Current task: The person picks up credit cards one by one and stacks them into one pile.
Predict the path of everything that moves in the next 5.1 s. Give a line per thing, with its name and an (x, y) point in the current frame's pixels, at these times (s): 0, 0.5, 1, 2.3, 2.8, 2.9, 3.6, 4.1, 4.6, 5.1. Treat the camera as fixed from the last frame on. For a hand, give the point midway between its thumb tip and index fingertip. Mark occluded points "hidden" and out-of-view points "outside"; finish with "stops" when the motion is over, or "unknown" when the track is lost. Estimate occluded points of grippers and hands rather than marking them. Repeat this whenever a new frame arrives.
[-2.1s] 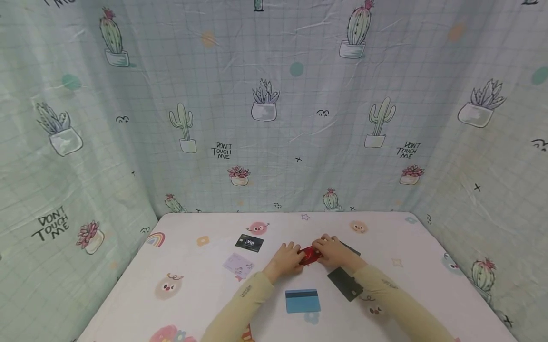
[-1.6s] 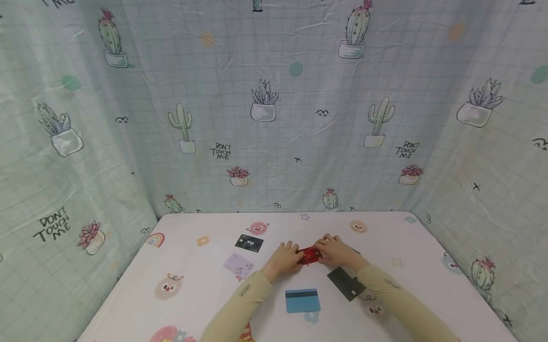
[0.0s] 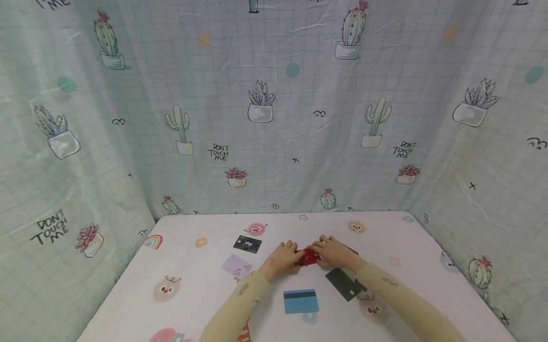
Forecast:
red VIP card: (307, 256) (308, 257) (307, 257) (306, 258) (305, 260) (304, 260) (305, 262) (305, 265) (303, 268) (302, 272)
left hand: (299, 262) (299, 261) (299, 260) (297, 260) (295, 262) (295, 262) (296, 265) (295, 268) (295, 272) (293, 276)
right hand: (311, 256) (311, 257) (312, 257) (310, 258) (309, 260) (309, 261) (308, 263) (308, 266) (308, 269) (306, 272)

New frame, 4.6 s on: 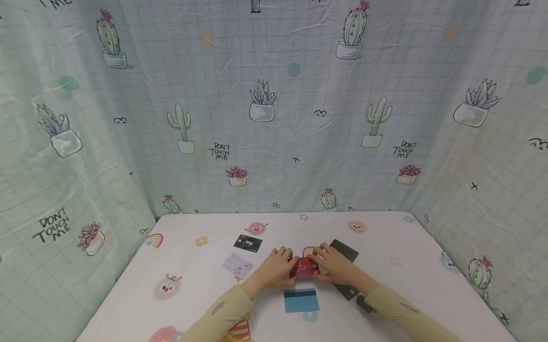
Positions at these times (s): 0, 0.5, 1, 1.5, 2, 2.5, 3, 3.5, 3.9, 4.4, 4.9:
red VIP card: (304, 267) (302, 271) (302, 275) (299, 279) (298, 283) (296, 288) (298, 293) (299, 297) stops
left hand: (296, 271) (294, 274) (293, 279) (290, 283) (288, 287) (286, 292) (288, 298) (289, 302) stops
right hand: (309, 268) (307, 271) (306, 276) (303, 279) (301, 284) (300, 289) (302, 295) (303, 298) (305, 299) stops

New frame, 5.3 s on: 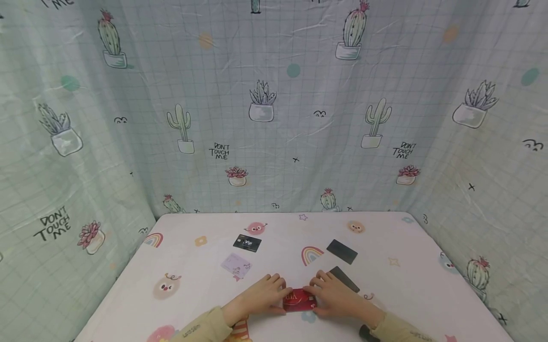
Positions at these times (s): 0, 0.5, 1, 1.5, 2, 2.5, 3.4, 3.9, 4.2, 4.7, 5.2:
left hand: (289, 304) (288, 303) (287, 297) (287, 297) (287, 300) (286, 301) (290, 297) (293, 292) (299, 290) (313, 289) (321, 288)
right hand: (306, 302) (307, 302) (307, 302) (307, 301) (307, 301) (308, 302) (316, 298) (325, 293) (329, 292) (336, 291) (341, 288)

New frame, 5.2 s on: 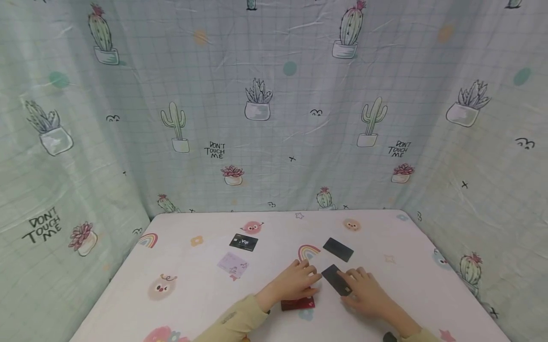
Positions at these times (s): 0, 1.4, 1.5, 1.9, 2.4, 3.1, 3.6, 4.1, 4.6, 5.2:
left hand: (319, 286) (327, 281) (328, 281) (329, 279) (331, 279) (329, 281) (327, 280) stops

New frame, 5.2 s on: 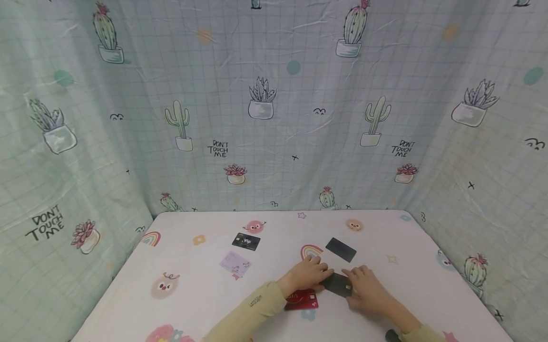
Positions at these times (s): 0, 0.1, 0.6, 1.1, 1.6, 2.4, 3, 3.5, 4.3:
black card with chip: (337, 284) (337, 284) (336, 282) (334, 282) (330, 283) (320, 282) (318, 283) (313, 285) (304, 290)
left hand: (327, 282) (327, 282) (328, 281) (326, 279) (321, 282) (312, 283) (308, 284) (305, 288) (295, 292)
right hand: (343, 286) (343, 286) (343, 285) (340, 283) (335, 284) (325, 283) (322, 284) (318, 286) (309, 289)

